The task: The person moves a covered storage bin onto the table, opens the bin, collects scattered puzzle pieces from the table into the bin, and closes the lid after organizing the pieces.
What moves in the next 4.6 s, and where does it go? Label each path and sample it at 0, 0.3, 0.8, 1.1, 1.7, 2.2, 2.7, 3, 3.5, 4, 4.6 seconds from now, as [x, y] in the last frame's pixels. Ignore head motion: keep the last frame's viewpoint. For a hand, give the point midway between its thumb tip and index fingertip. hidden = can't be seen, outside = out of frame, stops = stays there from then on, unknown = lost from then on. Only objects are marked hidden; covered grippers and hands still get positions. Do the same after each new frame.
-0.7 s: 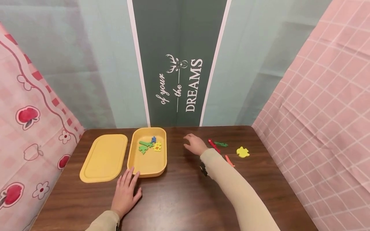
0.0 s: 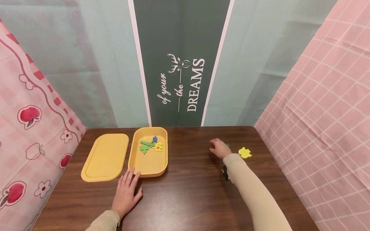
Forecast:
long red puzzle piece: [215, 146] [215, 146] [215, 146] [214, 146] [215, 146] [213, 147] [212, 146] [209, 145] [205, 144] [199, 145] [193, 145]
right hand: [214, 147] [221, 150] [222, 152] [221, 151] [220, 150] [219, 153] [216, 152] [213, 151] [209, 151] [204, 152] [197, 153]

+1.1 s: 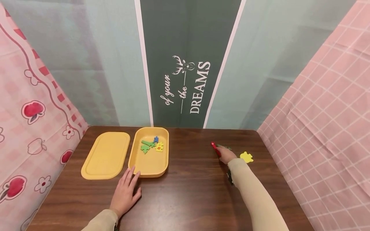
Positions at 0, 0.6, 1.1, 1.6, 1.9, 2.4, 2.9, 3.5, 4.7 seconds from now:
long red puzzle piece: [216, 149] [216, 149] [215, 150] [213, 150] [211, 148] [207, 147] [201, 148] [194, 148] [173, 149]
right hand: [222, 155] [221, 154] [220, 157] [217, 156] [214, 155] [210, 155] [205, 155] [198, 156] [175, 157]

